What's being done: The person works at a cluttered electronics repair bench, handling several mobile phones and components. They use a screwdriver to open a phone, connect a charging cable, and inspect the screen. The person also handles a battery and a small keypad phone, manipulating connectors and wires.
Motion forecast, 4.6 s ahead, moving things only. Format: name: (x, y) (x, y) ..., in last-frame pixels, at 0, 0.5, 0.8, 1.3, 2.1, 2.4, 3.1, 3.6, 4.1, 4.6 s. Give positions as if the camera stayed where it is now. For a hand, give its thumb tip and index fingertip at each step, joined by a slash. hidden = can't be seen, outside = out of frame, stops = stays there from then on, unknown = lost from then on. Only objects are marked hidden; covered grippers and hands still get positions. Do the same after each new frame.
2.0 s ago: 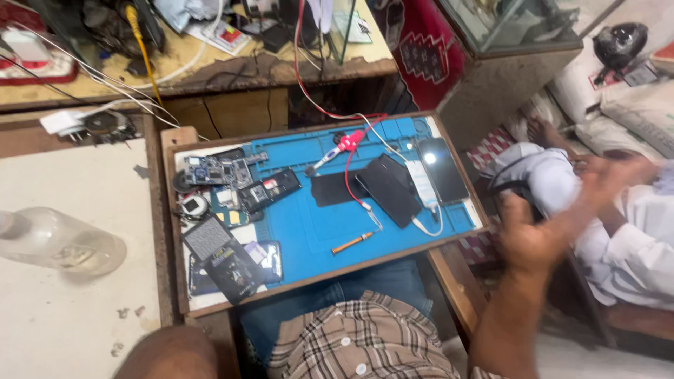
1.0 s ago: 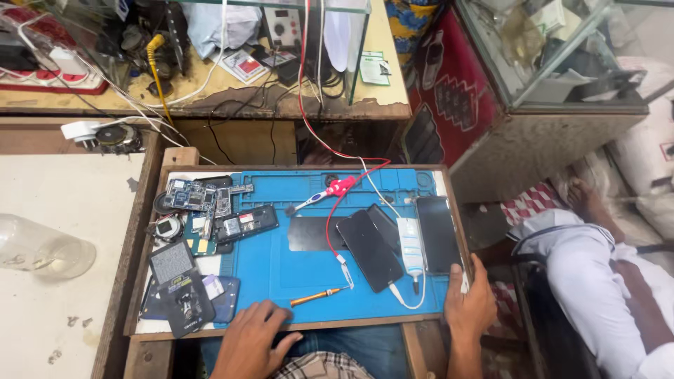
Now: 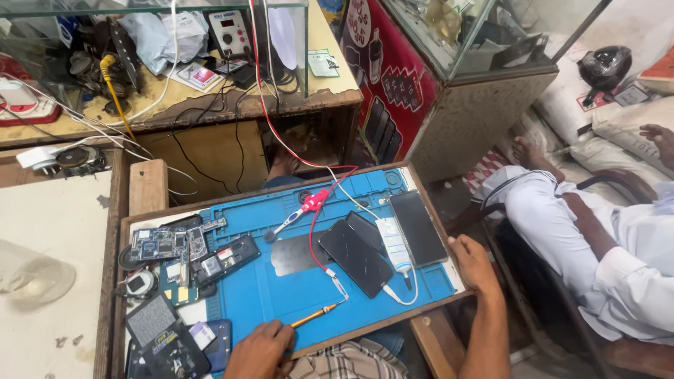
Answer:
wooden work tray with blue mat: (290, 272) (280, 283) stops
orange precision screwdriver: (314, 315) (314, 315) (314, 315) (328, 317) (328, 318) (328, 320) (327, 316) (320, 312) stops
left hand: (286, 366)/(289, 343) (323, 349)/(305, 304) (327, 353)/(317, 306) (331, 350)/(322, 320) (323, 331)/(324, 319) (322, 332)/(323, 321) (320, 327)/(322, 314) (317, 327)/(323, 309) (320, 324)/(323, 314) (322, 320)/(316, 318)
right hand: (450, 241)/(455, 257) (402, 252)/(404, 250) (349, 296)/(353, 289) (346, 299)/(350, 293) (344, 300)/(347, 295) (345, 302)/(348, 296) (345, 300)/(349, 294) (347, 301)/(350, 294) (349, 298)/(350, 291) (348, 296)/(350, 288)

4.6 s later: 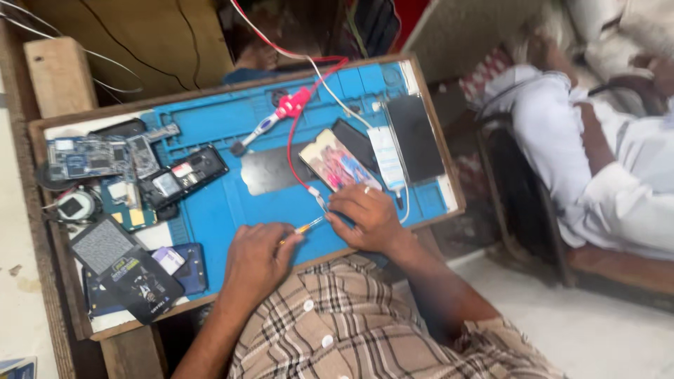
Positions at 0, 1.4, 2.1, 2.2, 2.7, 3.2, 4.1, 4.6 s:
orange precision screwdriver: (301, 230) (254, 215) (257, 208) (258, 207) (267, 200) (269, 201) (263, 202) (259, 194)
black smartphone with exposed back: (337, 168) (337, 168) (337, 168) (337, 168) (337, 168) (337, 168) (337, 168) (345, 182)
small silver scalpel blade: (321, 203) (326, 216) (317, 216) (318, 219) (318, 230) (316, 232) (331, 227) (339, 224)
left hand: (298, 239)/(291, 235) (255, 226)/(259, 204) (254, 228)/(258, 200) (253, 228)/(258, 200) (253, 230)/(262, 204) (253, 230)/(260, 207) (264, 232)/(262, 211) (282, 235)/(266, 204)
right hand: (328, 215)/(332, 207) (329, 224)/(326, 211) (325, 225)/(319, 217) (326, 227)/(319, 219) (327, 233)/(327, 225) (328, 240)/(328, 231) (317, 235)/(316, 224) (368, 207)/(383, 176)

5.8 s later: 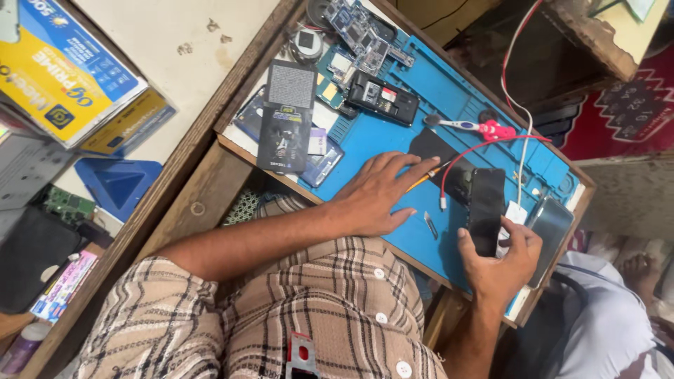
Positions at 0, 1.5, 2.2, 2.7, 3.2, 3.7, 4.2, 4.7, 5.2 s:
orange precision screwdriver: (423, 179) (409, 152) stops
black smartphone with exposed back: (485, 212) (437, 171) (398, 136) (322, 135) (409, 129) (443, 149) (403, 94) (340, 143) (441, 164)
white charging cable: hidden (458, 246) (467, 242) (416, 170) (456, 233) (477, 250) (490, 223) (470, 204) (439, 241)
white glue tube: (513, 220) (513, 220) (578, 211) (572, 214) stops
black keypad phone back cover: (519, 193) (519, 193) (519, 193) (513, 185) (512, 180) (520, 187) stops
small black phone battery: hidden (521, 193) (521, 193) (521, 193) (521, 193) (494, 178) (486, 189) (512, 192) (482, 189)
left hand: (411, 213)/(433, 159) (459, 194)/(467, 148) (412, 185)/(444, 126) (317, 169)/(362, 73) (426, 153)/(454, 105) (472, 169)/(494, 123) (429, 141)/(468, 87) (352, 134)/(396, 55) (432, 138)/(488, 127)
right hand: (461, 231)/(501, 219) (469, 239)/(522, 225) (549, 229)/(565, 224) (475, 209)/(503, 191) (481, 202)/(507, 190) (463, 192)/(485, 177) (464, 197)/(483, 192) (501, 195)/(511, 187) (495, 197)/(510, 195)

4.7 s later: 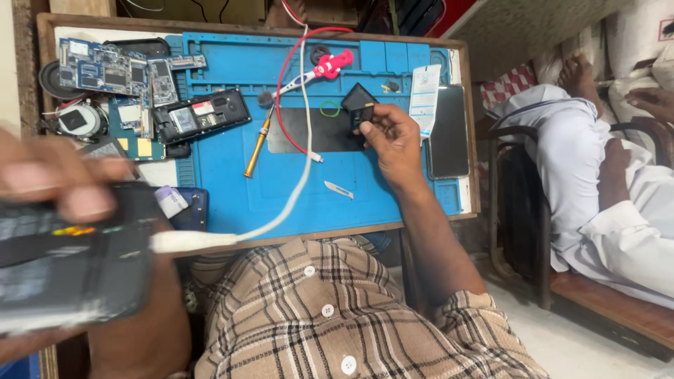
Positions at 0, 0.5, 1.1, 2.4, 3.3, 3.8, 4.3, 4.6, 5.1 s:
black smartphone with exposed back: (58, 258) (255, 154) (256, 135) (318, 132) (316, 133) (326, 125) (335, 130) (337, 135) (342, 140)
white charging cable: (192, 241) (298, 230) (296, 215) (332, 214) (328, 210) (344, 198) (350, 213) (352, 204) (354, 209)
small black phone battery: (361, 118) (335, 134) (335, 134) hidden hidden hidden hidden hidden hidden
left hand: outside (195, 156)/(273, 87) (217, 123)/(274, 87) (342, 160)/(298, 82) (327, 150)/(283, 93) (326, 148)/(287, 98) (366, 202)/(295, 101) (363, 207)/(296, 106) (344, 202)/(307, 107)
right hand: (361, 122)/(365, 110) (356, 130)/(364, 120) (353, 141)/(362, 122) (347, 125)/(343, 120) (364, 117)/(348, 117) (369, 152)/(360, 136) (371, 158)/(370, 142) stops

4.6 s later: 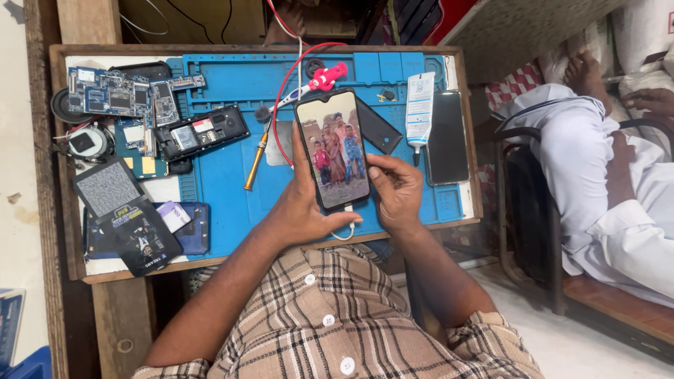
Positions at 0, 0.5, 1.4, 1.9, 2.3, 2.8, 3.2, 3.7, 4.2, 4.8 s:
black smartphone with exposed back: (333, 151) (337, 155) (343, 147) (342, 145) (337, 141) (346, 143) (350, 146) (355, 150) (362, 151) (267, 110)
white charging cable: (350, 216) (354, 220) (362, 215) (362, 214) (363, 211) (362, 212) (360, 212) (360, 218) (360, 218) (348, 176)
left hand: (360, 219)/(291, 126) (341, 215)/(300, 127) (350, 208)/(313, 122) (352, 207)/(309, 122) (348, 204)/(304, 121) (353, 206)/(310, 120) (351, 206)/(312, 123) (351, 212)/(320, 123) (354, 214)/(324, 126) (325, 178)/(234, 132)
right hand: (371, 171)/(371, 158) (370, 172)/(369, 157) (373, 162)/(370, 143) (374, 161)/(367, 149) (371, 160)/(364, 150) (378, 163)/(371, 152) (380, 163)/(371, 155) (396, 164)/(374, 154) (373, 172)/(361, 155) (373, 180)/(357, 156)

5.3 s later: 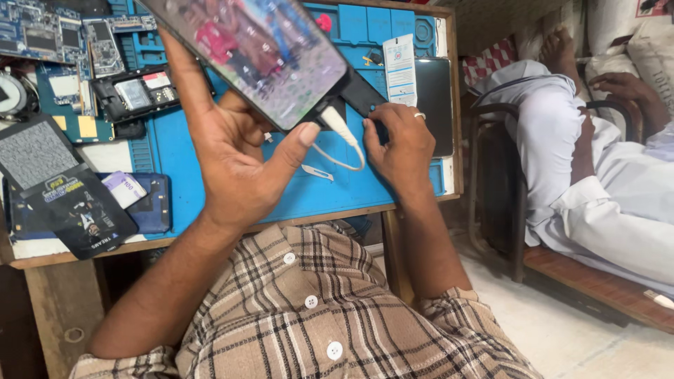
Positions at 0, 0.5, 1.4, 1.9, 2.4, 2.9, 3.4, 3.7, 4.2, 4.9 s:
black smartphone with exposed back: (247, 42) (134, 30) (365, 114) (363, 113) (358, 107) stops
white charging cable: (339, 125) (279, 81) (311, 110) (370, 174) (384, 166) stops
black keypad phone back cover: (364, 98) (329, 98) (266, 176) (266, 176) (285, 181) (193, 157) (158, 167) stops
small black phone battery: (260, 160) (260, 160) (260, 160) (260, 160) (260, 160) (260, 160) (265, 162) (266, 172) (252, 162) (249, 150)
small silver scalpel blade: (317, 173) (317, 173) hidden hidden (311, 173) (306, 166) (308, 155) (311, 152) (302, 155) hidden
left hand: (306, 125)/(165, 37) (234, 97)/outside (372, 165)/(331, 91) (326, 216)/(326, 143) (266, 206)/(274, 170) (197, 187)/(184, 133) (267, 183)/(262, 148) (264, 184)/(267, 172) (263, 174)/(266, 152) (253, 152)/(254, 140)
right hand: (361, 122)/(370, 111) (320, 136)/(316, 91) (371, 154)/(390, 116) (353, 157)/(383, 116) (332, 177)/(330, 156) (319, 169)/(318, 163) (317, 169)/(317, 158) (319, 166)/(318, 156) (318, 167)/(312, 153) (322, 166)/(325, 156)

